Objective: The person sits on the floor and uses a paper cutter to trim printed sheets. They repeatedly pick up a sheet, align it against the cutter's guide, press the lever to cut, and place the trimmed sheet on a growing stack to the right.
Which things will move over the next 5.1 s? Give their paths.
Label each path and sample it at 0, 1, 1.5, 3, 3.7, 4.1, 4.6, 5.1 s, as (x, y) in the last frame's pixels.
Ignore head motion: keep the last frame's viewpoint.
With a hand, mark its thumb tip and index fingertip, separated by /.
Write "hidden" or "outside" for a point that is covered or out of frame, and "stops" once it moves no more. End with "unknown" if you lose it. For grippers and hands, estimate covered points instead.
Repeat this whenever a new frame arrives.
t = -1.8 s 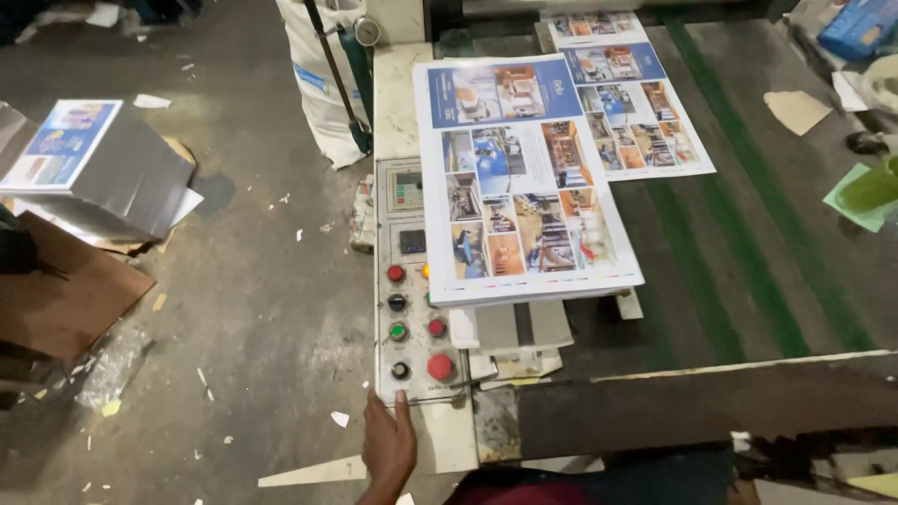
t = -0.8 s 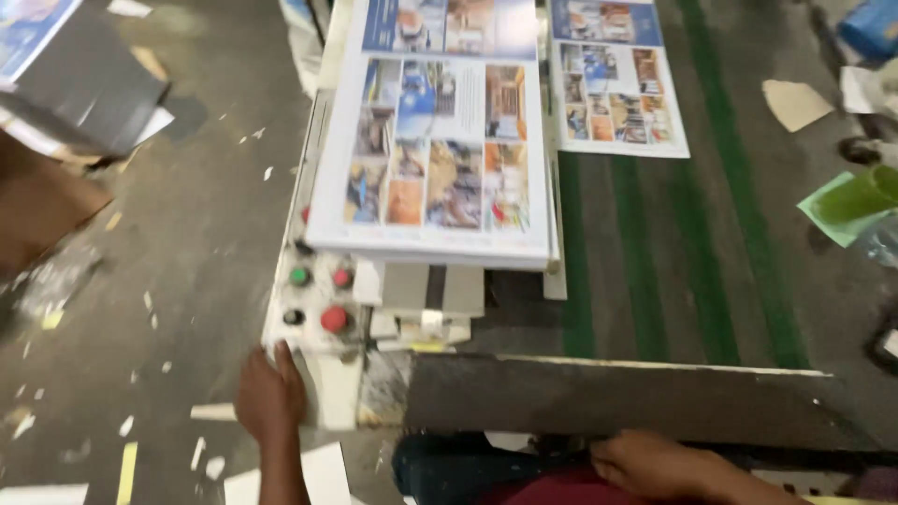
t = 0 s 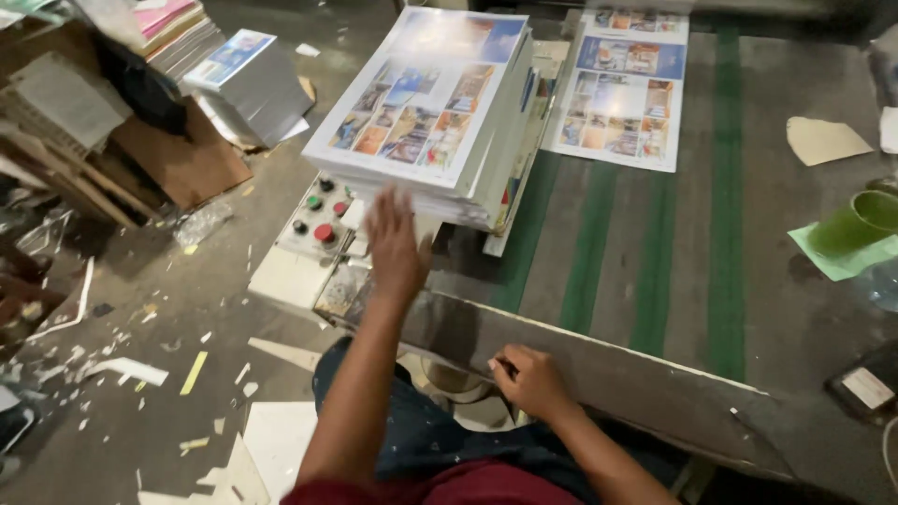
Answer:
printed brochure sheet: (425, 93) (417, 96) (445, 144) hidden hidden (584, 281) (561, 264) (549, 250)
black control knob: (299, 227) (299, 227) (299, 227) (299, 227) (299, 227) (290, 229) (278, 232) (274, 231)
left hand: (428, 240)/(402, 198) (421, 161)/(412, 154) (482, 263)/(475, 243) (295, 220)/(299, 204) (346, 198)/(348, 193) (303, 205)/(293, 207) (289, 229)/(280, 225) (286, 226)/(275, 224)
right hand: (493, 365)/(500, 364) (513, 344)/(514, 342) (517, 242)/(491, 236) unknown

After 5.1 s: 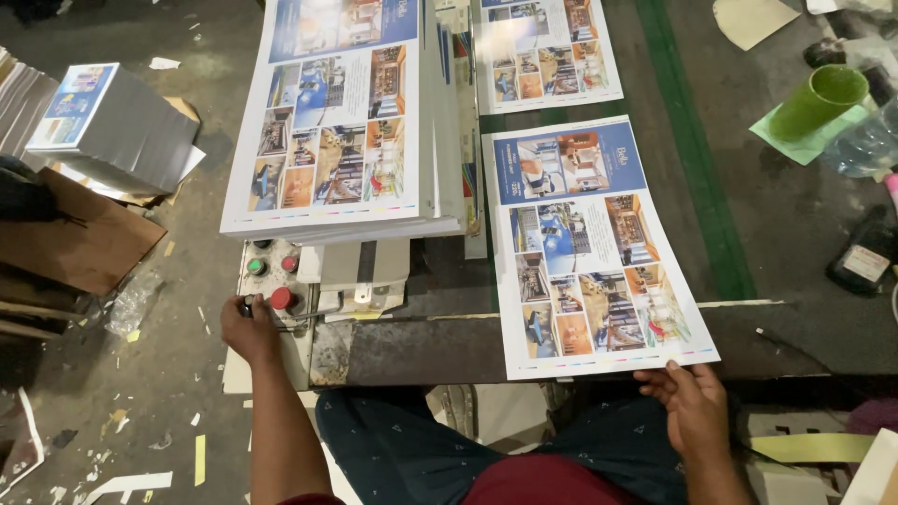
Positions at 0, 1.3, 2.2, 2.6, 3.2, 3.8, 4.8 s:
printed brochure sheet: (586, 241) (580, 163) (527, 17) stops
printed brochure sheet: (337, 98) (337, 98) (335, 84) (438, 152) (599, 215) (591, 245) (562, 157)
printed brochure sheet: hidden hidden (310, 95) (310, 95) (310, 95) (310, 95) (328, 88)
left hand: (257, 296)/(243, 299) (250, 278)/(211, 264) (304, 180)/(311, 171) (472, 281)/(481, 249) (246, 302)/(236, 309) (257, 298)/(244, 297) (357, 222)/(340, 193)
right hand: (673, 363)/(666, 349) (637, 258)/(627, 254) (589, 297)/(579, 284) (524, 275)/(509, 260) (680, 341)/(675, 329) (672, 369)/(665, 359) (630, 263)/(625, 252)

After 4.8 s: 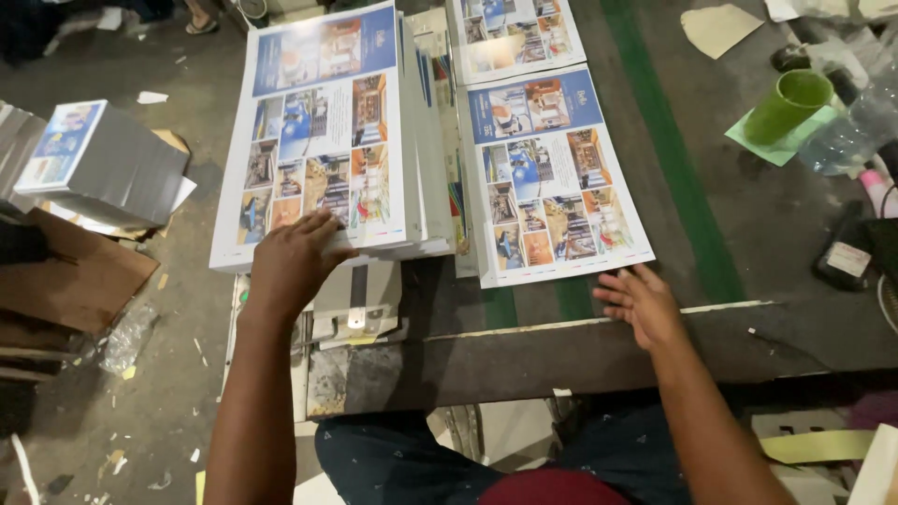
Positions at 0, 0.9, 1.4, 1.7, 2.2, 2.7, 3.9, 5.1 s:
printed brochure sheet: (550, 171) (536, 87) (536, 87) (536, 87) (536, 87) (536, 87) hidden hidden
printed brochure sheet: (316, 129) (559, 172) (600, 259) (574, 249) (555, 202) (555, 161) stops
printed brochure sheet: hidden (354, 136) (330, 124) (317, 128) (314, 132) (368, 187) (597, 259) (535, 108)
printed brochure sheet: hidden hidden hidden hidden (364, 200) (364, 200) (289, 111) (447, 201)
left hand: (351, 250)/(333, 223) (505, 326)/(513, 294) (359, 241)/(345, 213) (332, 216)/(331, 206) (316, 196)/(310, 200) (436, 295)/(436, 284) (309, 182)/(309, 188) (513, 337)/(510, 310)
right hand: (624, 274)/(619, 262) (545, 305)/(536, 298) (679, 371)/(670, 358) (650, 368)/(642, 357) (623, 288)/(617, 279) (586, 297)/(577, 283) (699, 373)/(691, 357) (576, 309)/(563, 294)

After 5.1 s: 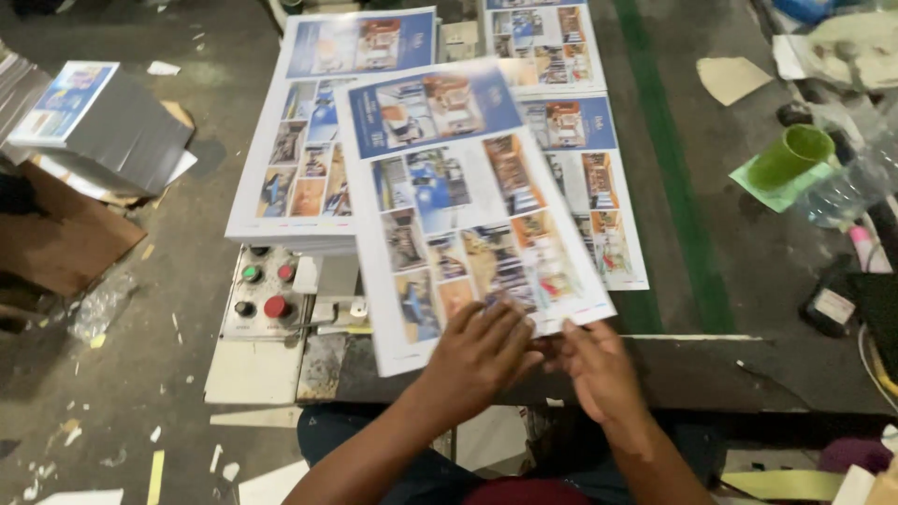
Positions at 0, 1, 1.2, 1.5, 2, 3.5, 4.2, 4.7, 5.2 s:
printed brochure sheet: (466, 210) (599, 298) (595, 293) (577, 279) (566, 218) (541, 40) (541, 40) (541, 40) hidden
printed brochure sheet: (309, 126) (309, 126) (309, 126) (309, 126) (347, 117) (587, 277) (564, 208) stops
printed brochure sheet: hidden hidden hidden hidden hidden (349, 114) (393, 178) (503, 231) (602, 295)
printed brochure sheet: hidden hidden hidden hidden hidden hidden (281, 95) (281, 95) (354, 115)
left hand: (515, 349)/(516, 322) (245, 304)/(232, 306) (244, 307)/(231, 305) (247, 272)/(208, 267) (368, 234)/(350, 201) (353, 208)/(353, 193) (456, 297)/(454, 282) (441, 266)/(450, 247) (360, 212)/(357, 192)
right hand: (572, 331)/(560, 315) (703, 435)/(698, 413) (691, 435)/(684, 417) (662, 417)/(655, 403) (632, 328)/(629, 318) (668, 410)/(660, 398) (623, 341)/(621, 324) (601, 331)/(593, 317) (680, 417)/(674, 405)

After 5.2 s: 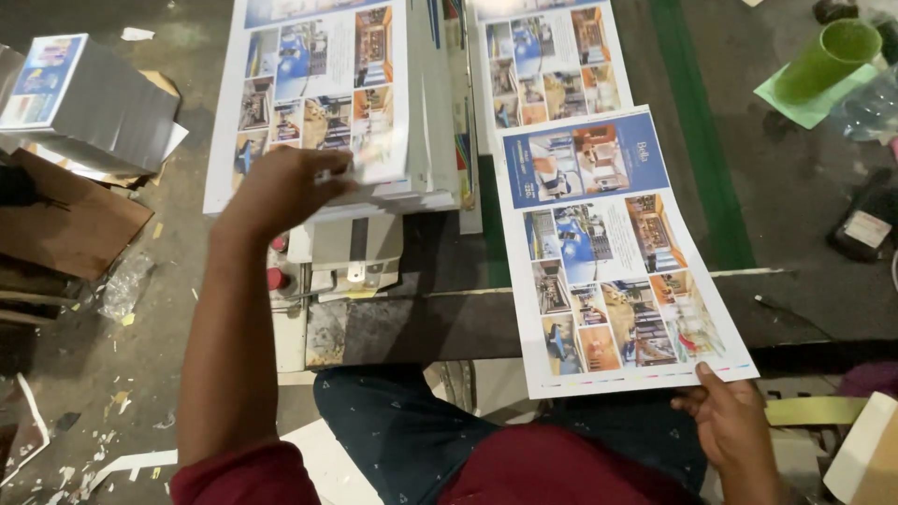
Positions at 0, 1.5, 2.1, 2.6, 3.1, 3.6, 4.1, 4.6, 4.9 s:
printed brochure sheet: (617, 250) (554, 42) (554, 42) (554, 42) (554, 42) (554, 42) hidden hidden hidden
printed brochure sheet: (316, 77) (503, 203) (625, 254) (597, 232) (548, 80) stops
printed brochure sheet: hidden (298, 74) (317, 56) (364, 124) (386, 148) (486, 192) (611, 251) (597, 241) (575, 194)
left hand: (347, 184)/(342, 161) (428, 244)/(430, 228) (316, 167)/(318, 152) (396, 235)/(396, 226) (440, 277)/(442, 253) (307, 249)/(304, 243) (252, 281)/(239, 289) (245, 279)/(224, 283) (309, 205)/(265, 174)
right hand: (702, 366)/(696, 353) (605, 298)/(592, 287) (704, 375)/(695, 361) (661, 347)/(654, 334) (633, 310)/(637, 287) (623, 298)/(613, 283) (712, 376)/(705, 362) (686, 374)/(678, 360) (648, 313)/(643, 301)

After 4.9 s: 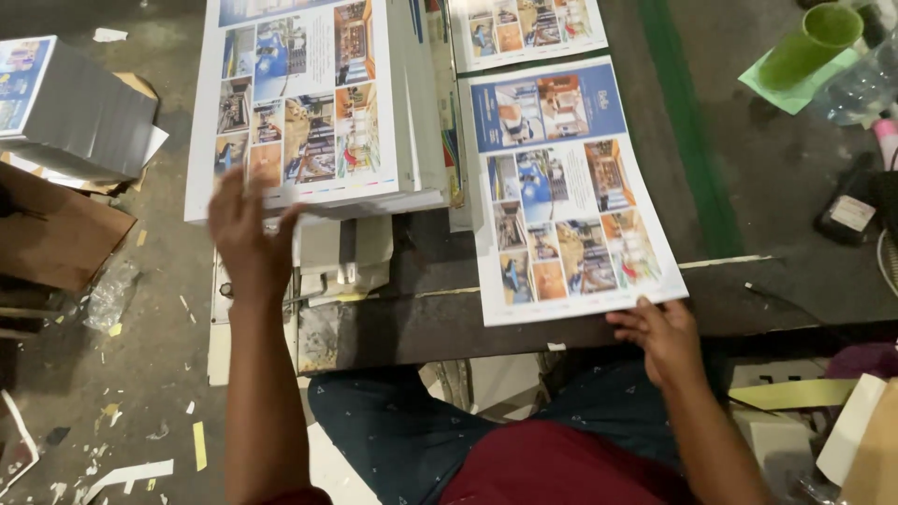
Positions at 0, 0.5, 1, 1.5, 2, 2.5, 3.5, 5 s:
printed brochure sheet: (564, 185) (604, 77) (604, 77) (604, 77) (604, 77) (604, 77) hidden hidden
printed brochure sheet: (297, 70) (299, 65) (415, 139) (566, 192) (577, 189) (563, 105) stops
printed brochure sheet: hidden hidden (254, 79) (299, 66) (286, 54) (343, 127) (594, 221) (569, 29)
printed brochure sheet: hidden hidden hidden hidden (349, 151) (349, 151) (297, 62) (439, 147)
left hand: (298, 205)/(251, 175) (311, 192)/(306, 171) (481, 271)/(483, 242) (352, 199)/(333, 152) (307, 148)/(308, 143) (402, 240)/(401, 233) (356, 192)/(344, 170) (520, 288)/(516, 263)
right hand: (642, 301)/(637, 289) (636, 284)/(637, 263) (530, 270)/(514, 247) (668, 312)/(658, 297) (646, 304)/(637, 294) (611, 233)/(607, 220) (676, 334)/(670, 324) (553, 258)/(540, 250)

